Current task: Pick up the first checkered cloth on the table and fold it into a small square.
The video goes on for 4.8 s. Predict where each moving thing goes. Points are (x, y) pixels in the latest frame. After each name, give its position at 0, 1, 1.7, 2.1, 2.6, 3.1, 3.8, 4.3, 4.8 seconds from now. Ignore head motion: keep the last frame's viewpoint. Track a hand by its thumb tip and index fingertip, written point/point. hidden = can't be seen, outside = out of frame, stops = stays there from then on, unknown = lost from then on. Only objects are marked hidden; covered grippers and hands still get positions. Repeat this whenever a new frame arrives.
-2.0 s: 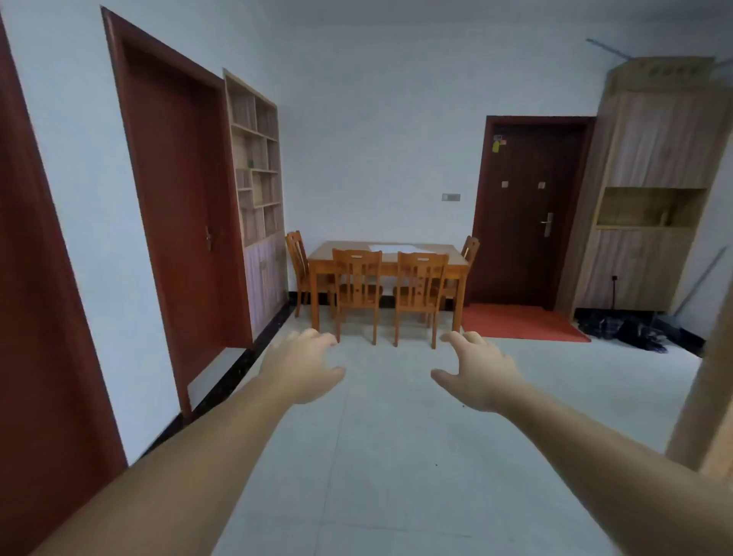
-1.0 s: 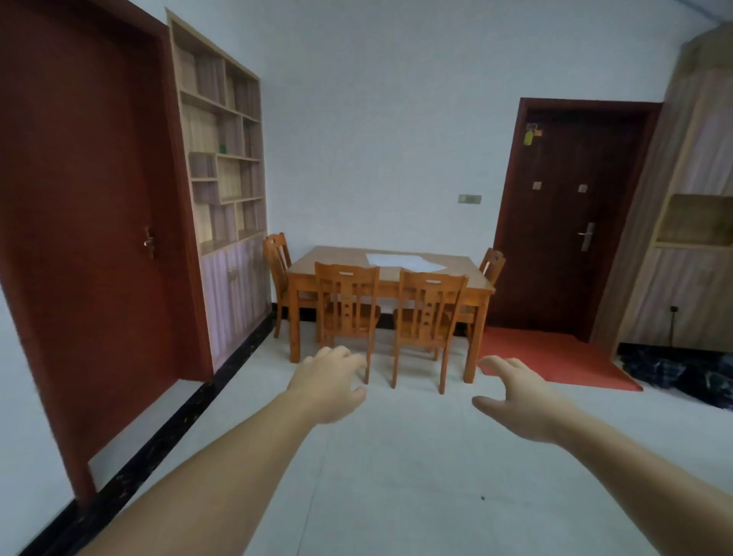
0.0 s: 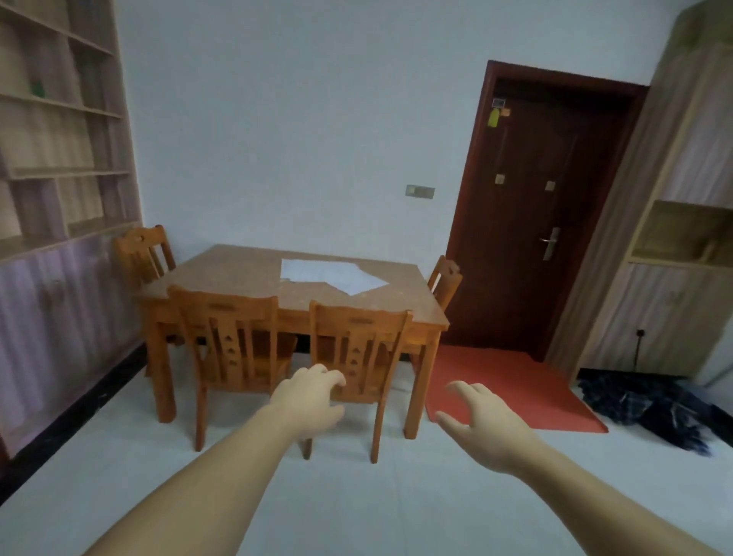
white checkered cloth: (349, 279) (349, 279) (349, 279) (349, 279) (349, 279) (349, 279) (349, 279) (350, 269) (379, 256)
left hand: (346, 401)/(351, 376) (405, 280)/(403, 274) (354, 276)/(354, 278) (353, 286)/(352, 286) (356, 293)/(352, 292) (355, 294)/(350, 291) (349, 290)/(350, 293) (356, 259)/(356, 262) (380, 231)/(376, 230)
right hand: (434, 408)/(442, 385) (436, 276)/(438, 273) (378, 276)/(380, 275) (366, 285)/(367, 287) (362, 288)/(363, 289) (354, 291)/(354, 288) (360, 289)/(355, 286) (371, 269)/(368, 270) (393, 236)/(397, 239)

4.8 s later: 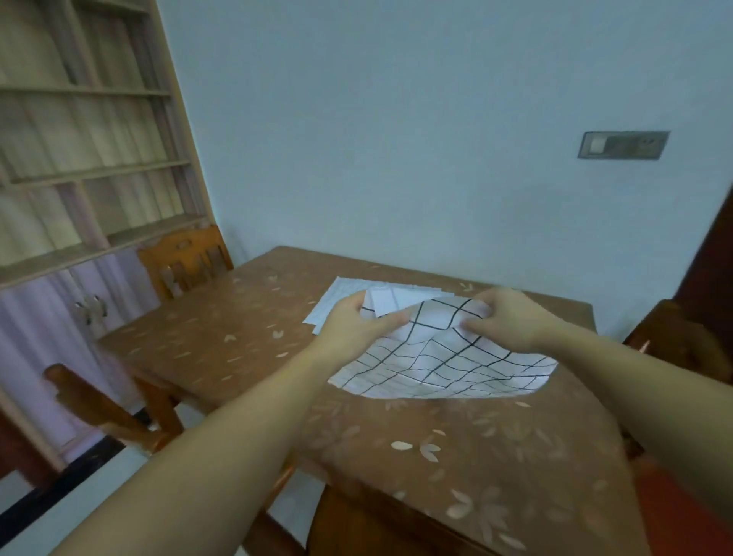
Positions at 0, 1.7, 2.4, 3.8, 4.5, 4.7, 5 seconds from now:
white checkered cloth: (438, 353) (411, 414) (467, 413) (452, 375) (440, 378) (430, 386) (427, 386)
left hand: (407, 312)/(400, 305) (356, 317)/(359, 326) (372, 338)/(355, 328) (346, 321)/(349, 307) (389, 282)/(390, 289) (420, 281)/(424, 289) (432, 269)/(437, 282)
right hand: (465, 322)/(482, 329) (467, 381)/(463, 386) (546, 339)/(527, 354) (547, 336)/(554, 319) (560, 390)/(562, 392) (469, 353)/(469, 349) (444, 291)/(441, 306)

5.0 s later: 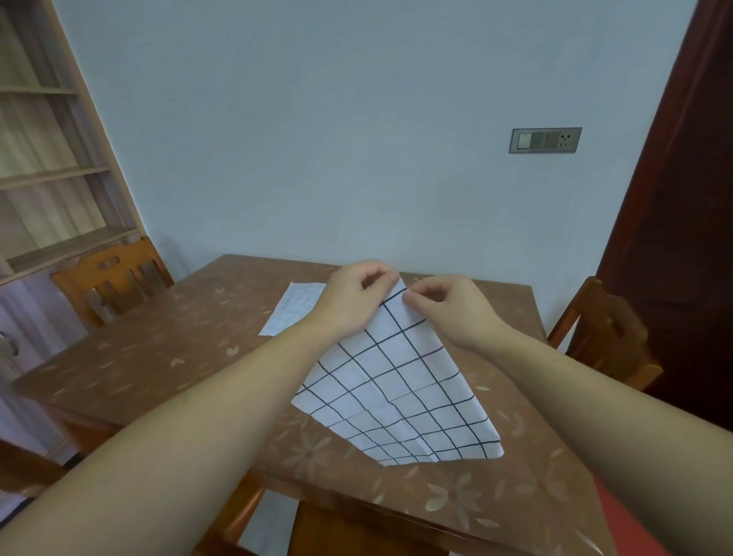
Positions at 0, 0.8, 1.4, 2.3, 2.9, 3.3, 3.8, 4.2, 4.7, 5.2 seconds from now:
white checkered cloth: (395, 387) (365, 362) (382, 376) (433, 393) (434, 414) (473, 390) (502, 374) (494, 359) (464, 367) (462, 340)
left hand: (392, 273)/(398, 286) (362, 253)/(368, 263) (372, 251)/(376, 262) (369, 349)/(379, 353) (388, 364)/(376, 365) (425, 367)/(418, 354) (453, 343)/(455, 345) (488, 310)/(481, 329) (433, 289)/(437, 310) (406, 301)/(404, 310)
right hand: (406, 295)/(404, 311) (466, 382)/(475, 351) (447, 390)/(470, 394) (467, 350)/(467, 352) (481, 371)/(485, 372) (513, 345)/(513, 345) (543, 338)/(542, 337) (522, 336)/(517, 335) (477, 334)/(495, 346) (507, 307)/(497, 311)

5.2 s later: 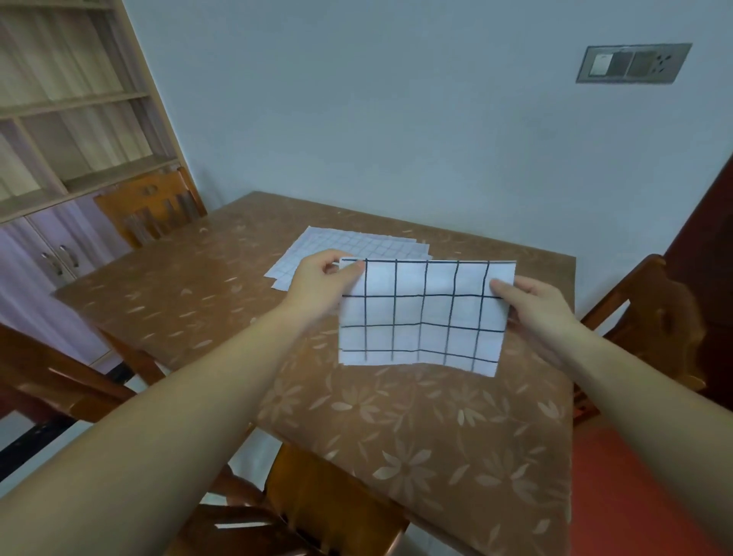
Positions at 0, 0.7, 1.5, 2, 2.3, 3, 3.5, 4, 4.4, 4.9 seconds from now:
white checkered cloth: (424, 315) (448, 345) (453, 326) (465, 349) (465, 379) (481, 372) (458, 365) (465, 407) (470, 384) (460, 391)
left hand: (360, 261)/(360, 271) (438, 283)/(405, 303) (416, 242)/(427, 257) (418, 322)/(413, 335) (410, 323)/(395, 319) (423, 345)/(421, 329) (425, 316)/(428, 321) (439, 307)/(440, 318) (445, 314)/(437, 352) (436, 297)/(431, 325)
right hand: (491, 283)/(479, 287) (477, 266)/(481, 284) (500, 289)/(483, 297) (488, 322)/(486, 324) (498, 333)/(500, 334) (522, 333)/(525, 319) (512, 354)/(517, 359) (440, 331)/(476, 350) (469, 293)/(458, 308) (462, 334)/(459, 353)

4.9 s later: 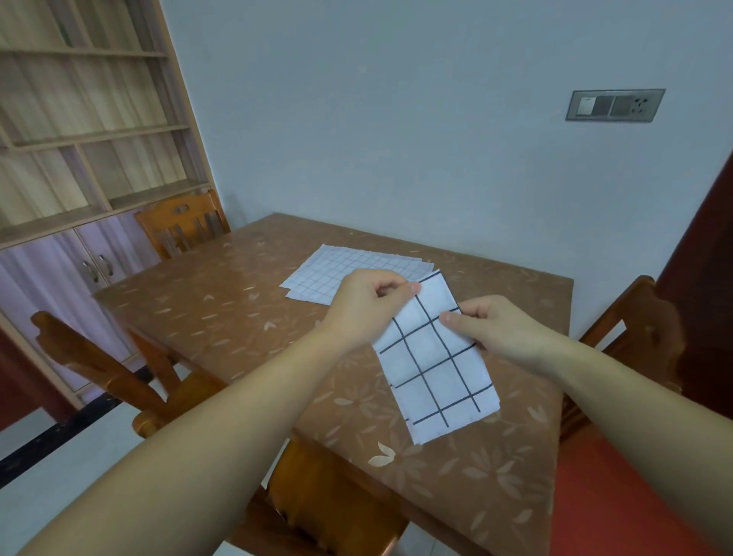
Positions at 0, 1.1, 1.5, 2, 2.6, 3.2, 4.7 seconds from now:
white checkered cloth: (435, 361) (423, 303) (433, 320) (439, 329) (436, 327) (462, 346) (532, 330)
left hand: (417, 283)/(412, 305) (367, 238)/(400, 276) (414, 309)/(420, 307) (402, 313)/(416, 304) (416, 324)/(420, 297) (433, 340)/(446, 297) (506, 326)/(503, 329)
right hand: (439, 315)/(438, 333) (444, 303)/(433, 298) (466, 320)/(451, 323) (479, 315)/(472, 315) (469, 325)/(459, 307) (471, 320)/(470, 338) (553, 346)/(551, 345)

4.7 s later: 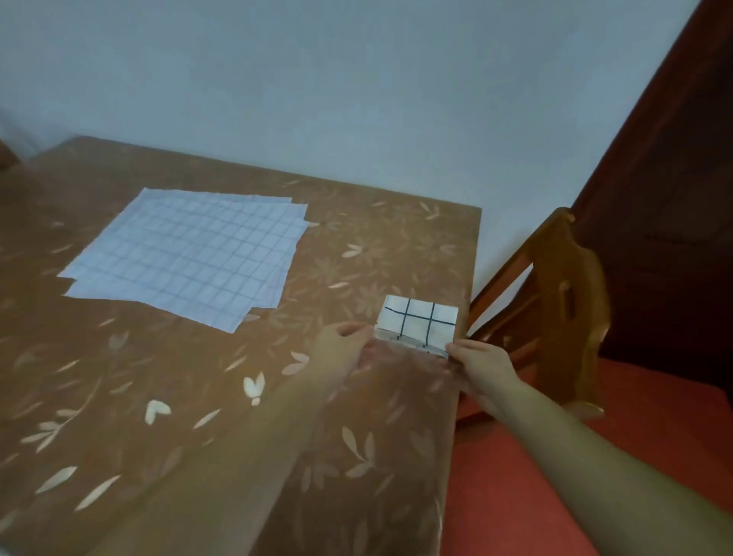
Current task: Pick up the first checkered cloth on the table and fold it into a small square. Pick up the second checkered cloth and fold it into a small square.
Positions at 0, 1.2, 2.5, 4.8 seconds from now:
white checkered cloth: (189, 257) (189, 257) (189, 257) outside
left hand: (375, 332)/(374, 333) (147, 441)/(153, 425) (8, 416)/(39, 368) outside
right hand: (443, 348)/(441, 344) (326, 400)/(339, 384) (111, 412)/(156, 385) unknown

